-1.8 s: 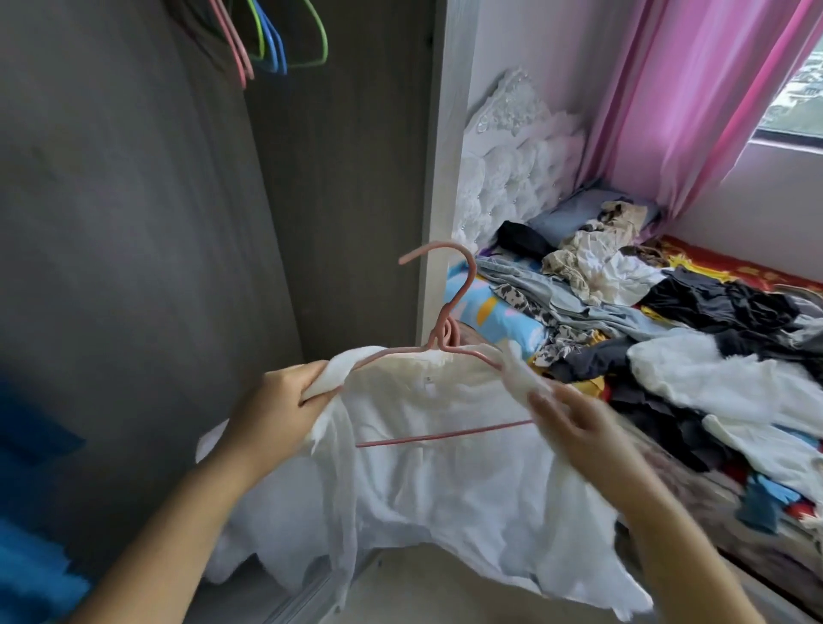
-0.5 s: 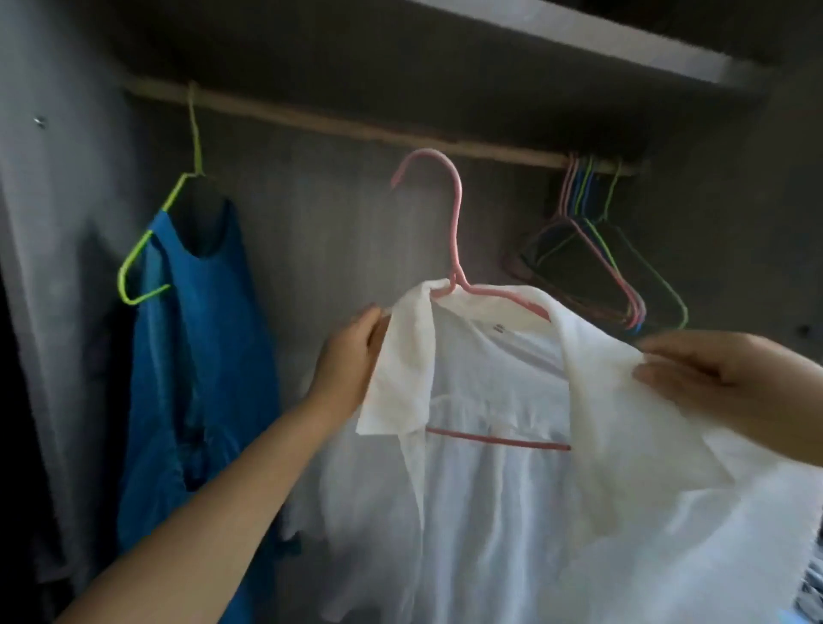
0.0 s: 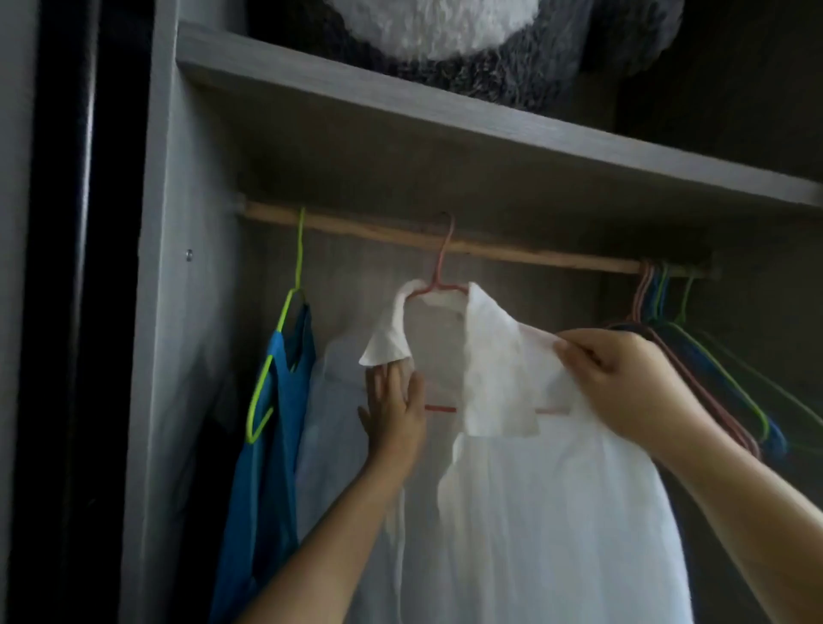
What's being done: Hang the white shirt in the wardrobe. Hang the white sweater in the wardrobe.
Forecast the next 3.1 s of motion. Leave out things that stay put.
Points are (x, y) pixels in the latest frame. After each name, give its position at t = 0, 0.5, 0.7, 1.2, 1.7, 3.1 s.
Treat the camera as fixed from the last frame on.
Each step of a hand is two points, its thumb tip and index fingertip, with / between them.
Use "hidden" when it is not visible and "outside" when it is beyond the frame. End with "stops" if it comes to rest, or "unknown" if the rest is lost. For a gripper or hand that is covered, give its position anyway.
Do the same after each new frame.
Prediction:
white collared shirt: (495, 482) (390, 495) (390, 482) hidden hidden hidden
pink hanger: (437, 288) (362, 302) stops
left hand: (417, 369)/(392, 354) (359, 464)/(348, 431) (377, 493)/(355, 459) outside unknown
right hand: (554, 343)/(543, 366) (418, 413)/(412, 397) (508, 523)/(504, 489) outside unknown

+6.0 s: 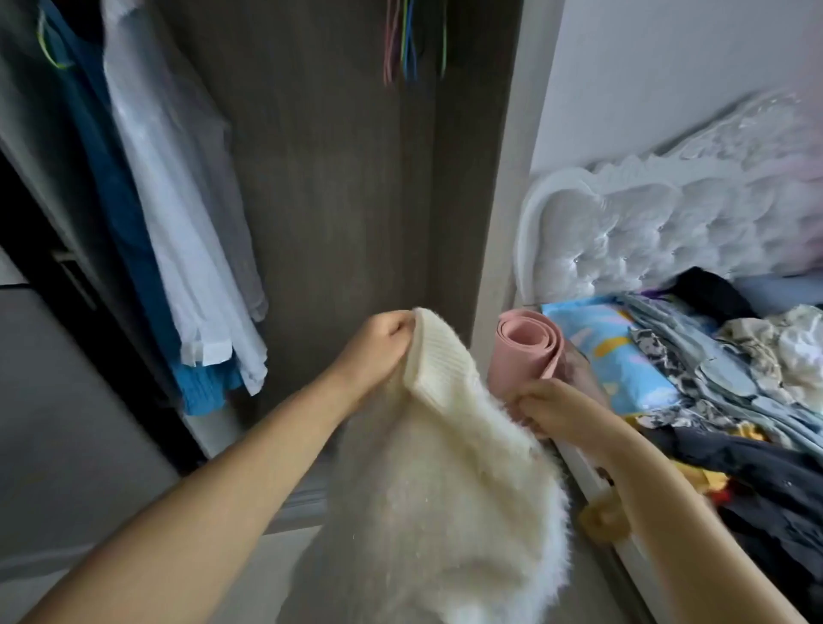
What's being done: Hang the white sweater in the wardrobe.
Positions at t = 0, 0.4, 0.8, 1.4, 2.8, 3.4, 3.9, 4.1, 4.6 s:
fuzzy white sweater: (437, 489) (303, 453) (354, 380) (382, 273) (290, 191) (286, 259) (294, 311) (303, 329) (358, 337)
pink hanger: (387, 39) (387, 39) (387, 39) (387, 39) (385, 13) (346, 143) (426, 164) (418, 185) (395, 274)
left hand: (420, 320)/(436, 334) (368, 326)/(350, 356) (357, 303)/(360, 306) (354, 218)/(362, 209) (309, 129)/(311, 132) (307, 195)/(305, 201) (326, 251)/(325, 258) (348, 268)/(344, 273) (350, 231)/(346, 231)
right hand: (521, 388)/(498, 394) (358, 352)/(369, 372) (364, 265)/(373, 284) (397, 218)/(401, 231) outside (370, 105)/(354, 124) (459, 153)/(427, 186) (451, 175)/(424, 214) (400, 272)/(411, 320)

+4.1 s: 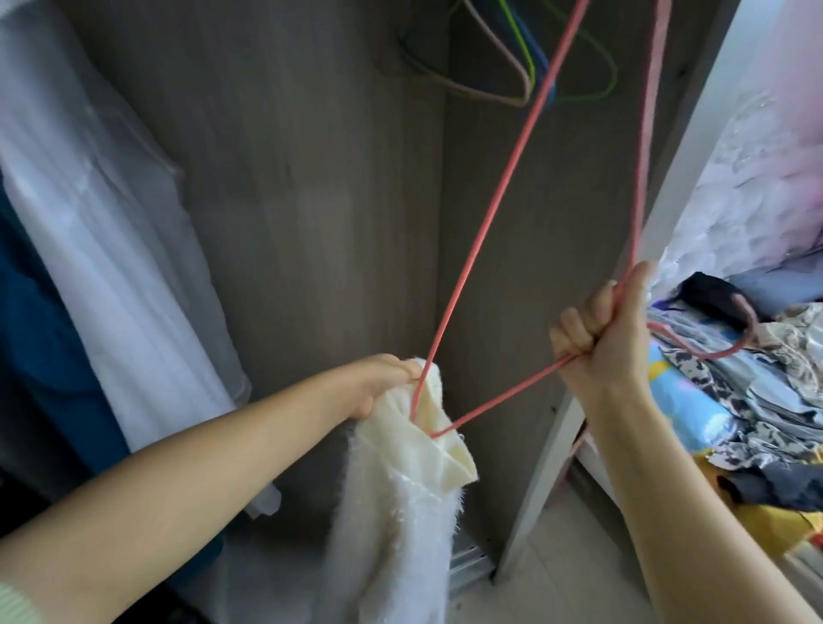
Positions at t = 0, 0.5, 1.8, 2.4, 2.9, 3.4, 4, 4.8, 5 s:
fuzzy white sweater: (399, 508) (564, 571) outside (355, 403) (176, 167) (142, 190) (185, 161) hidden hidden
pink hanger: (566, 270) (598, 443) (546, 438) (319, 222) outside outside hidden hidden hidden
left hand: (426, 379)/(425, 391) (431, 332)/(432, 336) (485, 410)/(482, 396) (316, 224)/(323, 242) (207, 111)/(169, 71) (136, 144)/(156, 119) (344, 278)/(347, 239) outside outside
right hand: (639, 260)/(608, 326) (629, 450)/(665, 534) (511, 440)/(501, 451) (385, 288)/(353, 278) outside outside/(103, 6) (361, 271)/(362, 250) outside outside

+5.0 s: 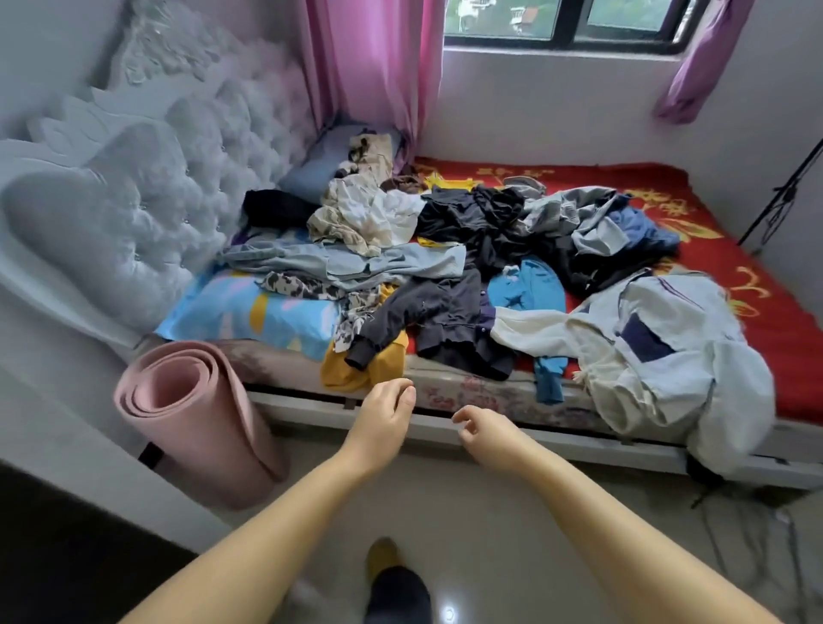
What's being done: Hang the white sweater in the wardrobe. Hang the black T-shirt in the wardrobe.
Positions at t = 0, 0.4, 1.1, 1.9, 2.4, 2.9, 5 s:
black and blue T-shirt: (457, 319) (457, 319) (457, 319) (459, 302) (477, 277) (451, 353) outside
left hand: (410, 386)/(414, 379) (400, 293)/(401, 297) (437, 277)/(433, 285) (434, 287)/(432, 285) (444, 285)/(442, 285) (428, 320)/(442, 314) unknown
right hand: (459, 424)/(451, 415) (461, 328)/(457, 331) (473, 291)/(470, 297) (445, 302)/(441, 304) unknown

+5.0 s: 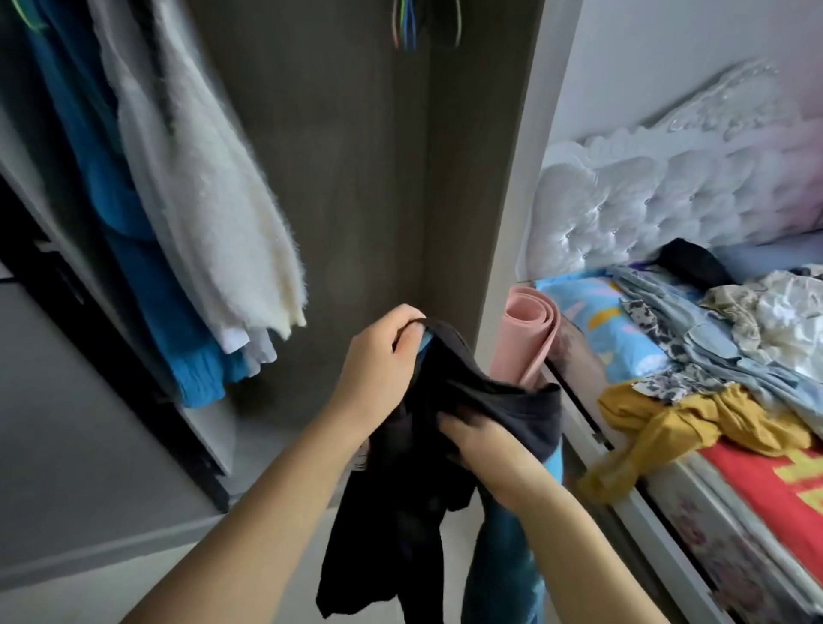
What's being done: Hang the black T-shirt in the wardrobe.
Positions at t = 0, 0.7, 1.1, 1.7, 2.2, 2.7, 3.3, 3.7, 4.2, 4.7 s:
black and blue T-shirt: (437, 463) (377, 419) (371, 303) (320, 180) (320, 170) (321, 198) (289, 260) (292, 248) (349, 295) (341, 267)
pale pink hanger: (395, 19) (395, 19) (395, 19) (395, 19) outside (372, 12) (374, 93) (364, 222) (367, 185) (370, 204)
left hand: (415, 324)/(427, 334) (326, 320)/(332, 321) (284, 207)/(290, 204) (331, 103)/(334, 112) (328, 100)/(332, 106) (323, 126)/(325, 126) (311, 201)/(317, 200) (277, 160)/(287, 172) (296, 189)/(297, 181) (328, 177)/(327, 173)
right hand: (434, 421)/(418, 413) (458, 324)/(435, 314) (490, 211)/(475, 225) outside outside (399, 57)/(399, 56) (401, 93)/(371, 98) (372, 208)/(353, 229) (377, 154)/(367, 189) (346, 175)/(365, 230)

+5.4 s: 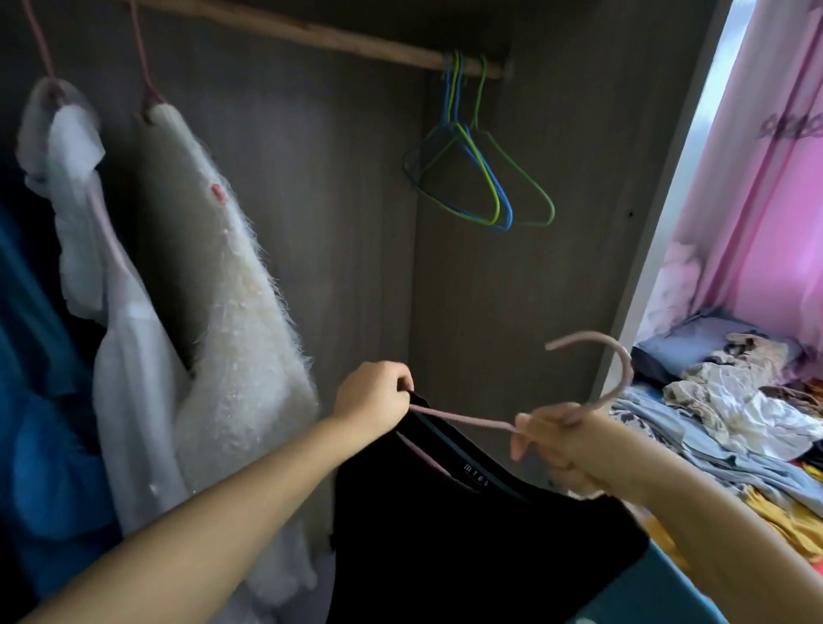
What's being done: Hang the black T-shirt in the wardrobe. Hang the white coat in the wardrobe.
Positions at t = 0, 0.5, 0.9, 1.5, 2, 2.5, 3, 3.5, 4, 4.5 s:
black and blue T-shirt: (482, 547) (498, 543) (503, 509) (410, 353) (304, 273) (297, 298) (372, 357) hidden hidden hidden
pale pink hanger: (527, 437) (492, 391) (479, 329) (330, 177) (235, 102) (228, 108) hidden hidden hidden hidden
left hand: (395, 392)/(410, 393) (436, 400)/(418, 418) (412, 329)/(391, 340) (356, 258)/(323, 238) (310, 234)/(271, 217) (366, 289)/(343, 254) (585, 443)/(571, 395) outside outside outside
right hand: (511, 417)/(510, 457) (472, 385)/(459, 397) (555, 427)/(601, 448) (377, 207)/(375, 231) (266, 141)/(264, 152) (314, 217)/(315, 224) (599, 393)/(590, 390) outside outside outside

